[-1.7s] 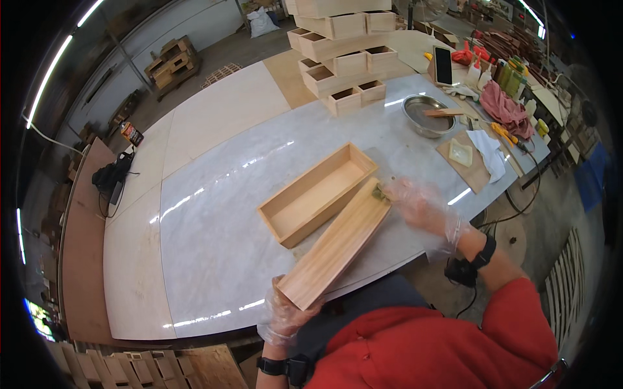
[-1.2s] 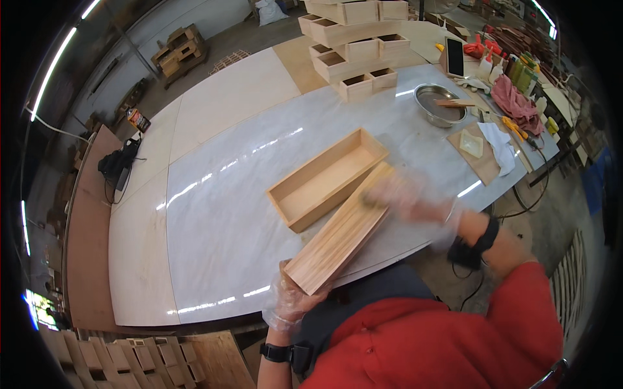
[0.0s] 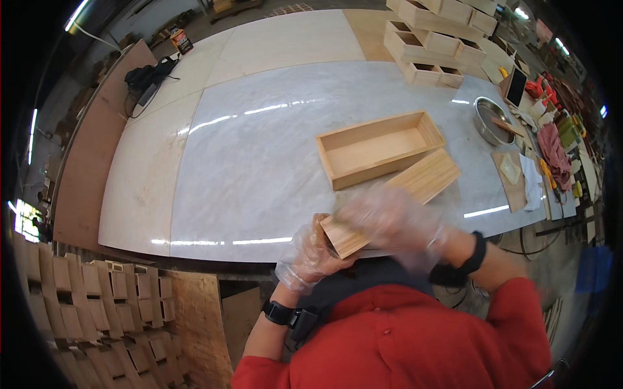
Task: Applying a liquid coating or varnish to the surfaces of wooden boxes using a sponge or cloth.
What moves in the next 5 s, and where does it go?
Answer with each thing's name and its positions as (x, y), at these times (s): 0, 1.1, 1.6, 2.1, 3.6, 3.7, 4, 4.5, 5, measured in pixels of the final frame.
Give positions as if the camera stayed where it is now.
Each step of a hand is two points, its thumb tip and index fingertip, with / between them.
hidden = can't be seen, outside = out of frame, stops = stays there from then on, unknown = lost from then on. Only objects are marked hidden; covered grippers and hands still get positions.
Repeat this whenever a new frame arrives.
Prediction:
long wooden box: (404, 194) (391, 199) (390, 198) (391, 198) (384, 201) (383, 200) (382, 201) (380, 200) (376, 198)
brush with green cloth tip: (345, 207) (354, 233) (364, 227) (370, 218) (443, 177) (425, 186) (435, 179) (428, 188) (442, 171)
right hand: (369, 220)/(350, 209) (369, 238)/(349, 227) (379, 235)/(358, 224) (384, 229)/(369, 218) (445, 200)/(436, 181) (440, 205)/(430, 187) (442, 199)/(435, 177) (432, 206)/(430, 185) (447, 194)/(443, 169)

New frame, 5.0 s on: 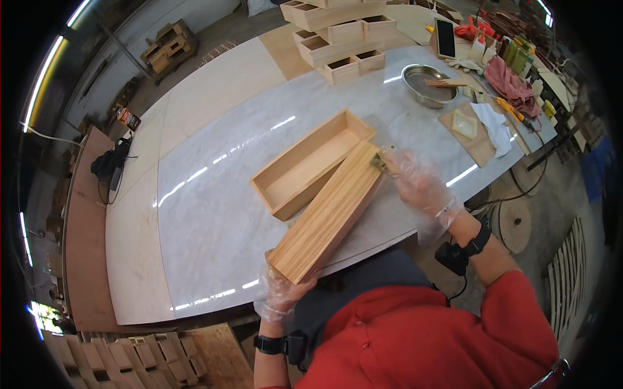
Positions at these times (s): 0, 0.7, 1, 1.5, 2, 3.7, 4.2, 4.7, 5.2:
long wooden box: (329, 213) (328, 211) (324, 212) (302, 198) (302, 199) (294, 176) (287, 186) stops
brush with green cloth tip: (381, 162) (401, 156) (400, 161) (408, 140) (296, 139) (261, 238) (287, 223) (289, 211) (332, 132)
left hand: (320, 269)/(293, 250) (316, 274)/(292, 248) (315, 276)/(290, 252) (313, 250)/(243, 186) (336, 236)/(283, 191) (315, 231)/(270, 194) (319, 231)/(267, 190) (314, 231)/(262, 187) (309, 226)/(256, 190)
right hand: (395, 182)/(380, 161) (410, 162)/(403, 151) (408, 172)/(400, 158) (431, 139)/(424, 98) (326, 161)/(309, 146) (302, 258)/(266, 230) (319, 232)/(297, 218) (331, 220)/(310, 205) (356, 155)/(331, 139)

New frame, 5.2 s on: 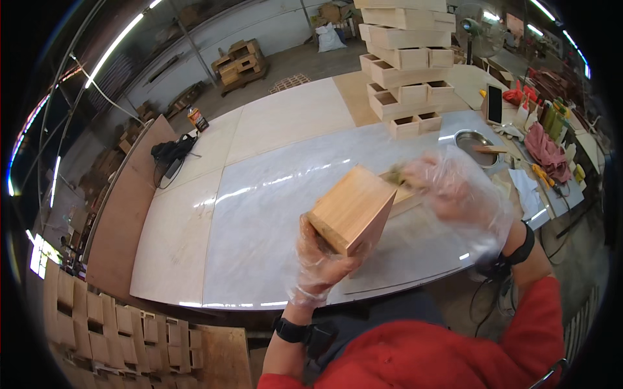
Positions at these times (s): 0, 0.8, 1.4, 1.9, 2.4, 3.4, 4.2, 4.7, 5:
long wooden box: (353, 211) (347, 212) (349, 214) (359, 219) (347, 251) (370, 259) (377, 245) (384, 246) (396, 235)
brush with green cloth tip: (401, 177) (389, 206) (381, 191) (386, 161) (325, 228) (432, 267) (427, 222) (421, 197) (340, 271)
left hand: (366, 247)/(331, 209) (360, 249)/(328, 208) (363, 253)/(329, 210) (368, 256)/(337, 220) (374, 265)/(347, 222) (327, 268)/(328, 261) (356, 292)/(318, 248) (368, 294)/(331, 254) (368, 291)/(336, 254)
right hand: (414, 196)/(400, 182) (405, 212)/(399, 207) (399, 200)/(388, 194) (397, 169)/(388, 162) (353, 233)/(343, 223) (438, 276)/(433, 267) (433, 228)/(429, 213) (416, 224)/(411, 212) (358, 282)/(351, 273)

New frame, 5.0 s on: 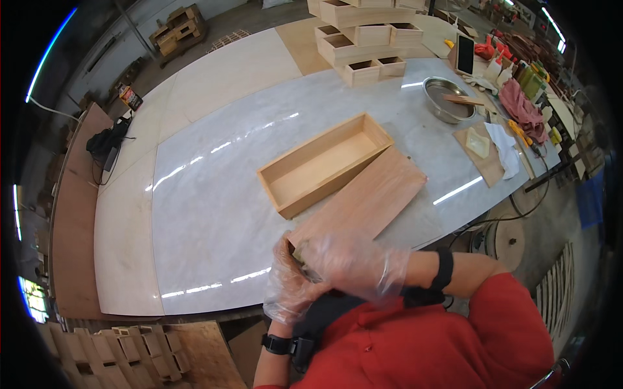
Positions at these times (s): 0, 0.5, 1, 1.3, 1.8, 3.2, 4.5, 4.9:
long wooden box: (365, 202) (364, 204) (366, 205) (357, 209) (357, 209) (352, 212) (353, 200) (325, 218)
brush with green cloth tip: (303, 255) (295, 276) (319, 256) (331, 246) (347, 238) (414, 178) (412, 171) (358, 183)
left hand: (340, 272)/(294, 232) (339, 268)/(298, 230) (344, 272)/(304, 228) (340, 273)/(295, 232) (339, 270)/(295, 230) (340, 278)/(294, 237) (279, 246)/(278, 241) (270, 273)/(272, 263)
right hand: (326, 265)/(317, 255) (318, 279)/(302, 270) (338, 266)/(324, 256) (360, 247)/(352, 240) (370, 252)/(364, 241) (421, 185)/(410, 171) (420, 173)/(406, 178) (378, 185)/(364, 177)

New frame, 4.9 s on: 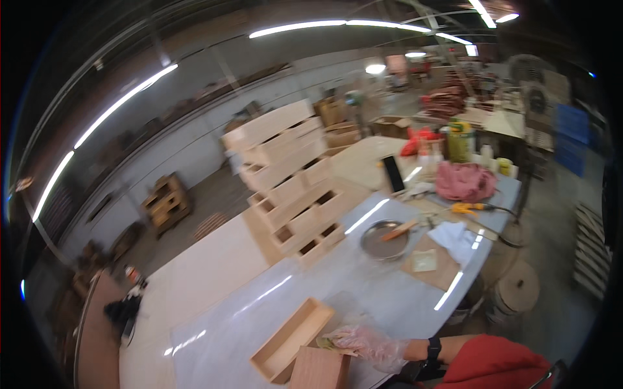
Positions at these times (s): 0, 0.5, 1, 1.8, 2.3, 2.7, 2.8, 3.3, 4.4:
long wooden box: (319, 370) outside hidden hidden hidden hidden hidden hidden hidden
right hand: (344, 342)/(335, 337) (301, 367)/(291, 366) outside outside unknown

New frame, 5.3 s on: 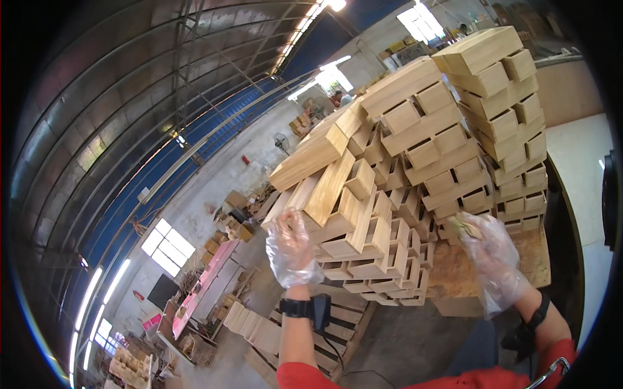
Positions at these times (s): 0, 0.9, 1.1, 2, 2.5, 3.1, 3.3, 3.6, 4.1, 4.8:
brush with green cloth tip: (464, 227) (330, 190) (319, 213) (318, 230) (318, 222) (351, 221) (387, 229) (466, 241) hidden hidden
left hand: (299, 219)/(294, 214) (302, 216)/(303, 215) (300, 216)/(300, 217) (300, 218)/(301, 219) (300, 218)/(301, 217) (298, 216)/(298, 216) (299, 217)/(297, 212) (372, 226)/(359, 209) unknown
right hand: (466, 240)/(465, 218) (336, 212)/(332, 198) (334, 217)/(328, 205) (334, 249)/(327, 233) (334, 240)/(325, 220) (357, 239)/(353, 219) (389, 238)/(386, 229) (468, 248)/(468, 253) unknown

